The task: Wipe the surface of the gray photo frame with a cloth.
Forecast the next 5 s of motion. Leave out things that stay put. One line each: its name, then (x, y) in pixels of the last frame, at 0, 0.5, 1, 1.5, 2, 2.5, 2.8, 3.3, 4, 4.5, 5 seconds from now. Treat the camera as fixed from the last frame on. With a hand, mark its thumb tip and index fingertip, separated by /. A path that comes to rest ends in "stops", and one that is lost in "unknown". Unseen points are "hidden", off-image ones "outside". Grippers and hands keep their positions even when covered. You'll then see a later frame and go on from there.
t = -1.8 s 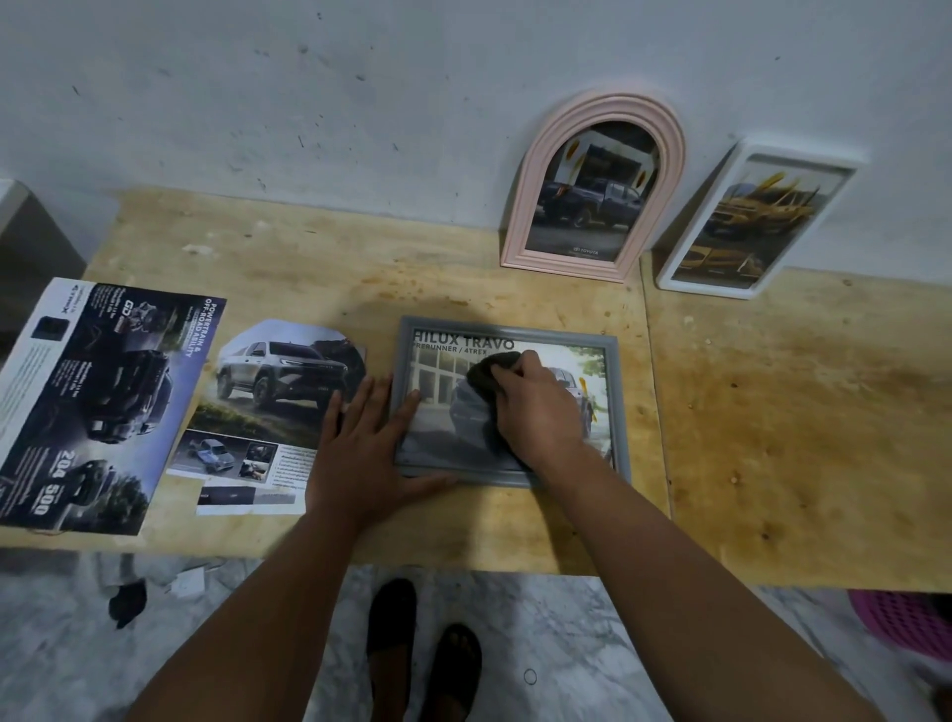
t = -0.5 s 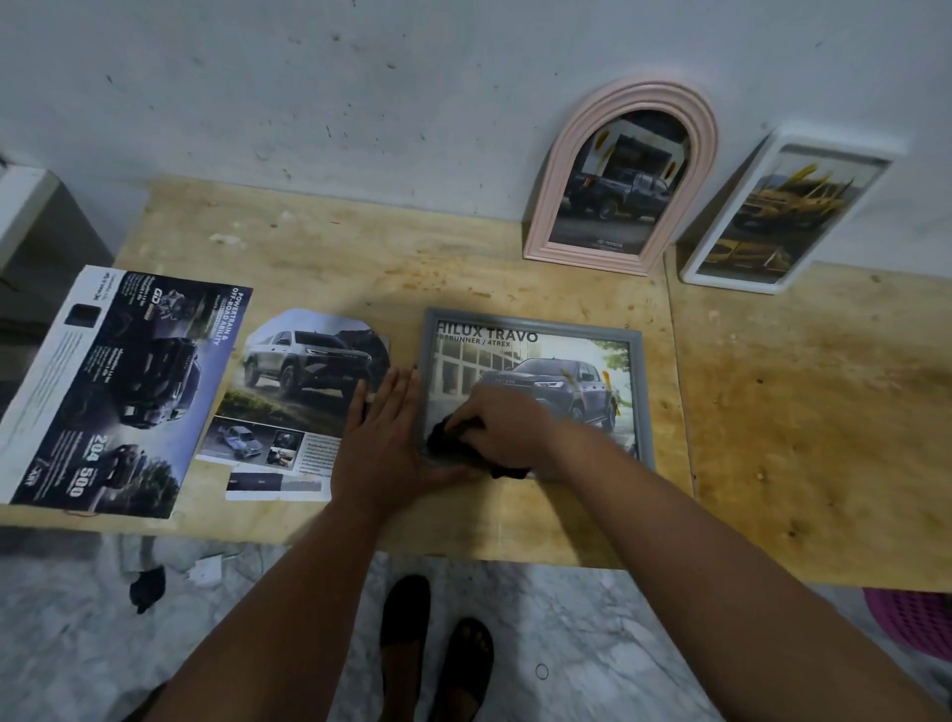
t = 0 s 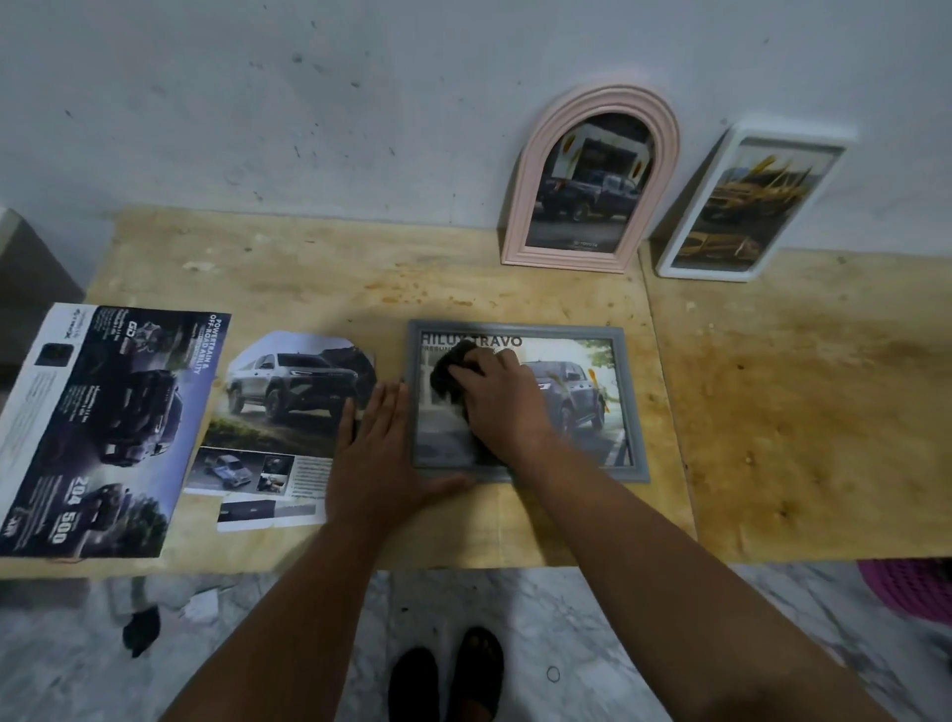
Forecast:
dark cleaning cloth: (455, 372) (461, 450) (509, 361) (508, 422) (556, 391) (554, 384) (556, 409) (556, 429) (578, 367) (573, 408) (603, 379)
left hand: (470, 473)/(401, 384) (468, 473)/(399, 387) (470, 474)/(400, 386) (474, 474)/(401, 385) (474, 475)/(401, 384) (474, 473)/(402, 383) (473, 473)/(402, 384) (475, 482)/(420, 382) (471, 468)/(407, 383) stops
right hand: (471, 397)/(458, 370) (474, 436)/(454, 433) (520, 370)/(508, 350) (520, 424)/(502, 404) (573, 380)/(547, 370) (568, 400)/(556, 374) (568, 422)/(554, 396) (570, 431)/(552, 411) (592, 371)/(580, 346) (592, 427)/(575, 396) (621, 368)/(605, 351)

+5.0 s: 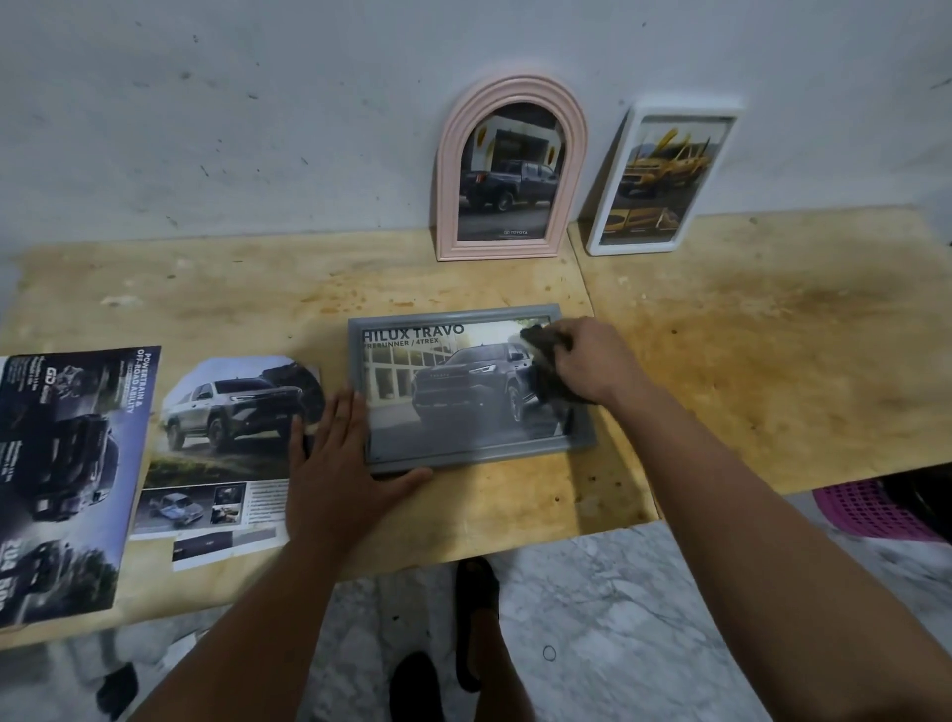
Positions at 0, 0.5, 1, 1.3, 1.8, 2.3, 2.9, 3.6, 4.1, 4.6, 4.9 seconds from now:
dark cleaning cloth: (546, 360) (535, 400) (521, 341) (524, 371) (530, 326) (535, 426) (516, 428) (376, 455) (400, 355) (386, 445) (440, 408)
left hand: (426, 464)/(355, 392) (421, 458)/(354, 391) (422, 457)/(353, 391) (421, 457)/(354, 391) (422, 459)/(355, 392) (422, 459)/(353, 393) (422, 460)/(352, 395) (404, 465)/(345, 392) (424, 468)/(343, 387) (418, 466)/(350, 391) (425, 468)/(348, 390)
right hand: (560, 347)/(545, 334) (558, 395)/(528, 372) (516, 360)/(524, 330) (542, 395)/(526, 349) (546, 349)/(539, 321) (556, 421)/(540, 415) (544, 441)/(539, 420) (388, 456)/(382, 438) (420, 362)/(404, 340) (399, 446)/(371, 434) (456, 391)/(426, 382)

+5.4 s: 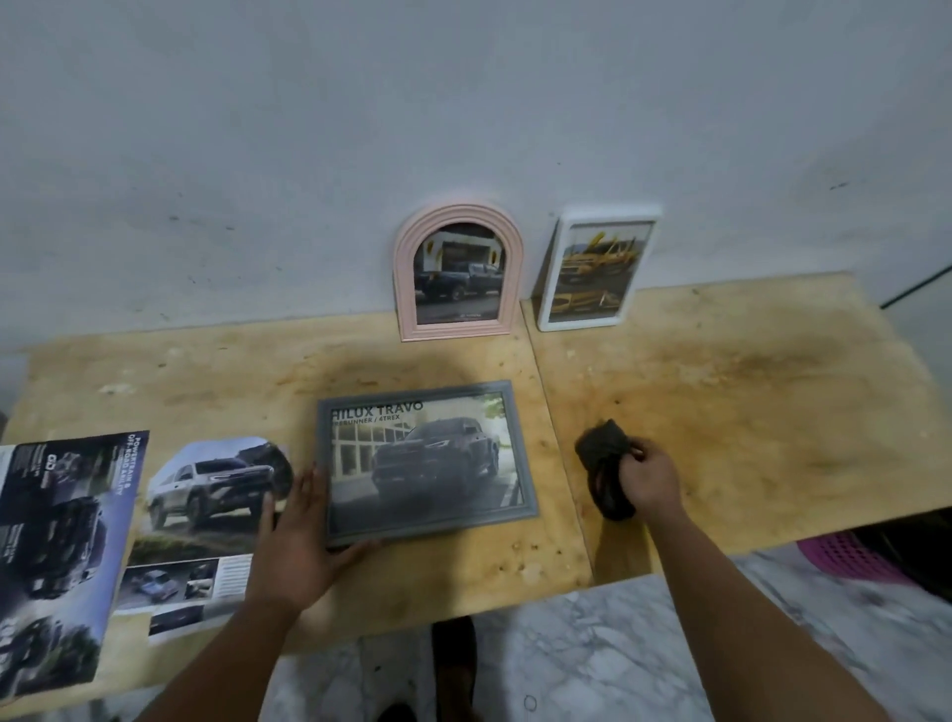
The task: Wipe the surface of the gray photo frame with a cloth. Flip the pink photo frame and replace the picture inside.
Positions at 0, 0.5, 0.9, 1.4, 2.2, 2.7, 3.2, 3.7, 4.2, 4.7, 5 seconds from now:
gray rectangular photo frame: (424, 460) (424, 459) (390, 456) (255, 338) (246, 298) stops
pink arched photo frame: (458, 274) (458, 274) (458, 274) (458, 274) (458, 274) (458, 274) (460, 268) (467, 284) (460, 379) (423, 481) (419, 486)
arched picture of dark pickup: (458, 275) (458, 275) (458, 275) (458, 275) (458, 275) (458, 275) (461, 273) (466, 290) (460, 380) hidden hidden
left hand: (372, 532)/(318, 470) (354, 470)/(321, 455) (263, 471)/(267, 444) (109, 362)/(117, 326) (150, 320)/(135, 291) (223, 361)/(218, 343) (424, 316)/(401, 288) (407, 301)/(409, 296) (413, 410)/(411, 381) (432, 541)/(441, 524) (431, 569)/(428, 534)
right hand: (630, 460)/(624, 451) (507, 450)/(521, 435) (503, 439)/(492, 433) (385, 325)/(379, 316) (350, 323)/(360, 285) (382, 346)/(372, 338) (523, 304)/(532, 286) (528, 271)/(516, 284) (531, 390)/(510, 400) (513, 465)/(508, 457) (499, 479)/(502, 469)

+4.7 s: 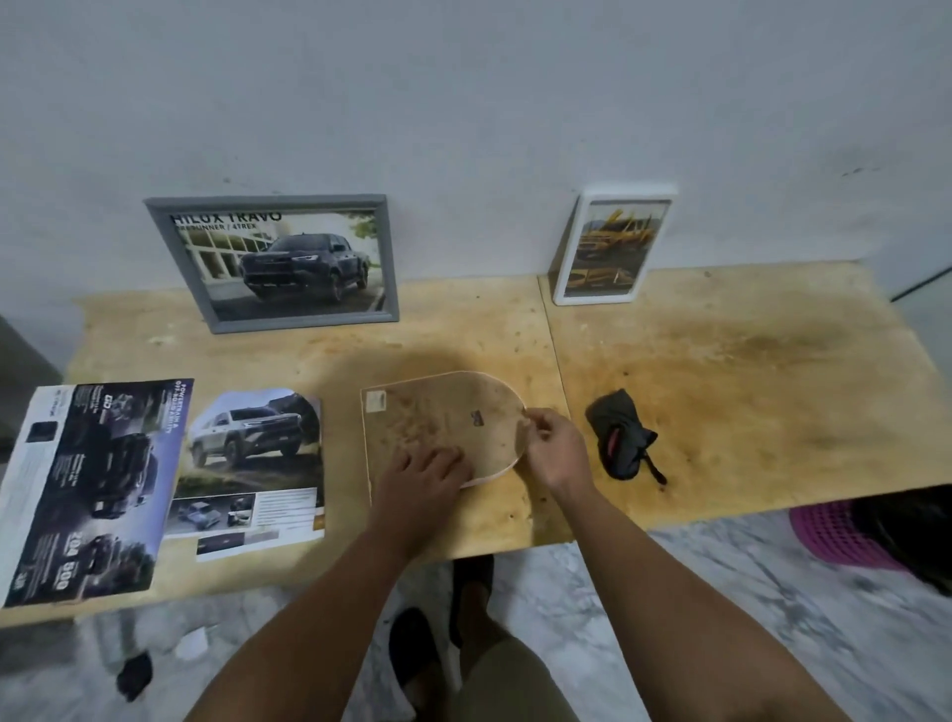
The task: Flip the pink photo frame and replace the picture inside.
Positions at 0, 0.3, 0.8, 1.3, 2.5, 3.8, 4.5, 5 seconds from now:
brown arched backing board: (443, 432) (440, 440) (439, 444) (447, 444) (488, 322) stops
arched picture of dark pickup: hidden hidden hidden hidden (449, 441) (349, 401) (70, 512) (73, 519)
left hand: (450, 485)/(458, 473) (447, 513)/(445, 482) (425, 512)/(375, 447) (425, 515)/(377, 443) (374, 470)/(368, 429) (275, 427)/(277, 425) (20, 586)/outside (102, 517)/(75, 507)
right hand: (526, 422)/(521, 417) (513, 436)/(515, 428) (464, 428)/(512, 427) (481, 442)/(518, 436) (527, 355)/(523, 364) (409, 362)/(404, 364) (115, 441)/(124, 419) (213, 403)/(215, 388)

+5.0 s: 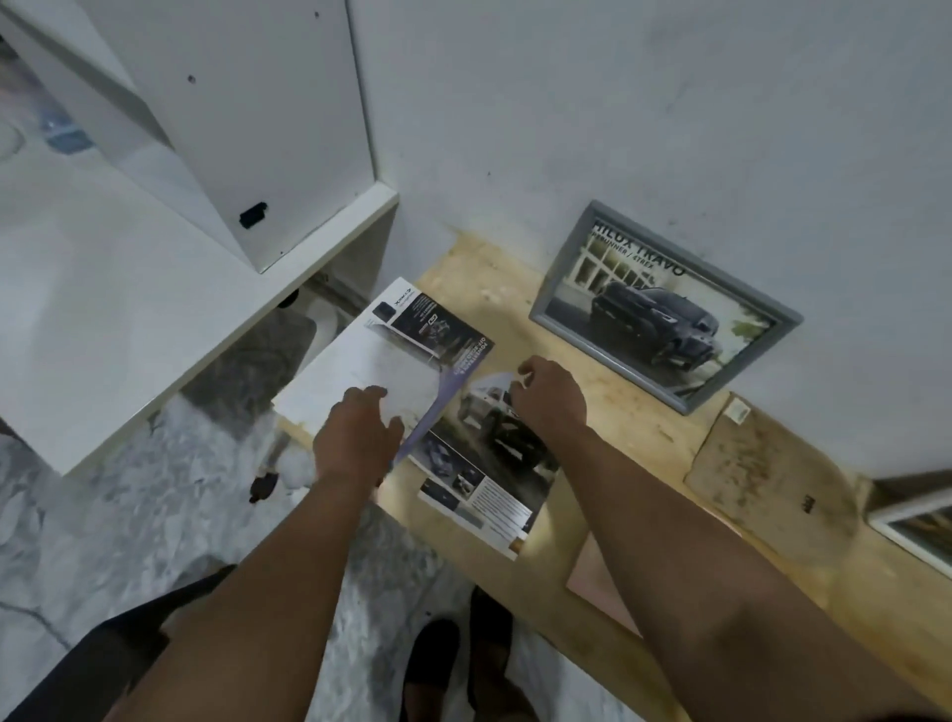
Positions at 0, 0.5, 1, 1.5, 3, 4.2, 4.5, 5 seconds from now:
pink arched photo frame: (617, 578) (617, 578) (617, 578) (617, 578) (702, 591) stops
brown arched backing board: (773, 482) (773, 482) (773, 482) (773, 482) (773, 482) (744, 546) (683, 570) (701, 559)
arched picture of white pickup: (488, 451) (496, 450) (644, 460) (695, 567) (707, 634) stops
left hand: (397, 415)/(384, 391) (489, 495)/(477, 443) (578, 437)/(570, 428) (626, 517)/(631, 502) (615, 505)/(612, 513) (612, 518)/(603, 503) (624, 538)/(616, 519) (607, 630)/(627, 518)
right hand: (515, 385)/(519, 371) (548, 419)/(554, 406) (715, 500)/(722, 496) (735, 626)/(755, 633) (876, 600)/(875, 603) (816, 623)/(812, 612) (757, 626)/(773, 614) (781, 631)/(779, 611)

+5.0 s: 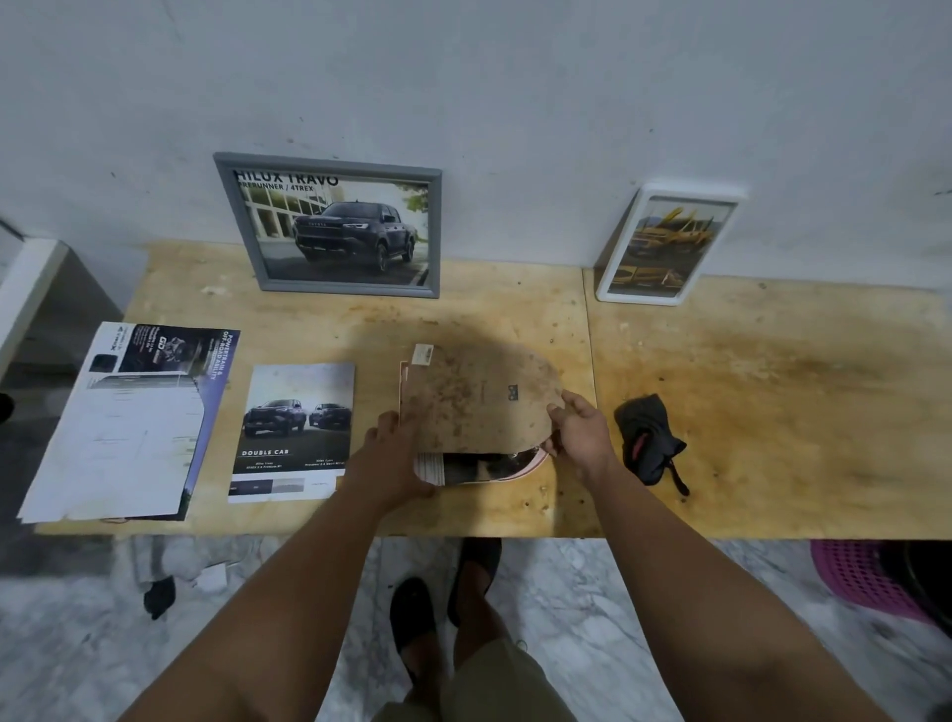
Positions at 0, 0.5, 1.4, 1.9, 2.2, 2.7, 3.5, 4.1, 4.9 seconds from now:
brown arched backing board: (483, 399) (489, 398) (481, 413) (476, 416) (475, 416) (476, 423) stops
left hand: (437, 496)/(413, 405) (436, 481)/(407, 384) (416, 454)/(400, 395) (415, 458)/(402, 407) (446, 479)/(419, 402) (453, 495)/(440, 397) (459, 449)/(436, 386) (445, 494)/(424, 416) (416, 491)/(420, 454)
right hand: (553, 412)/(553, 399) (560, 407)/(558, 391) (551, 418)/(553, 405) (542, 426)/(560, 401) (489, 434)/(512, 375) (475, 447)/(491, 388) (477, 452)/(493, 387) (486, 458)/(515, 408) (545, 423)/(541, 434)

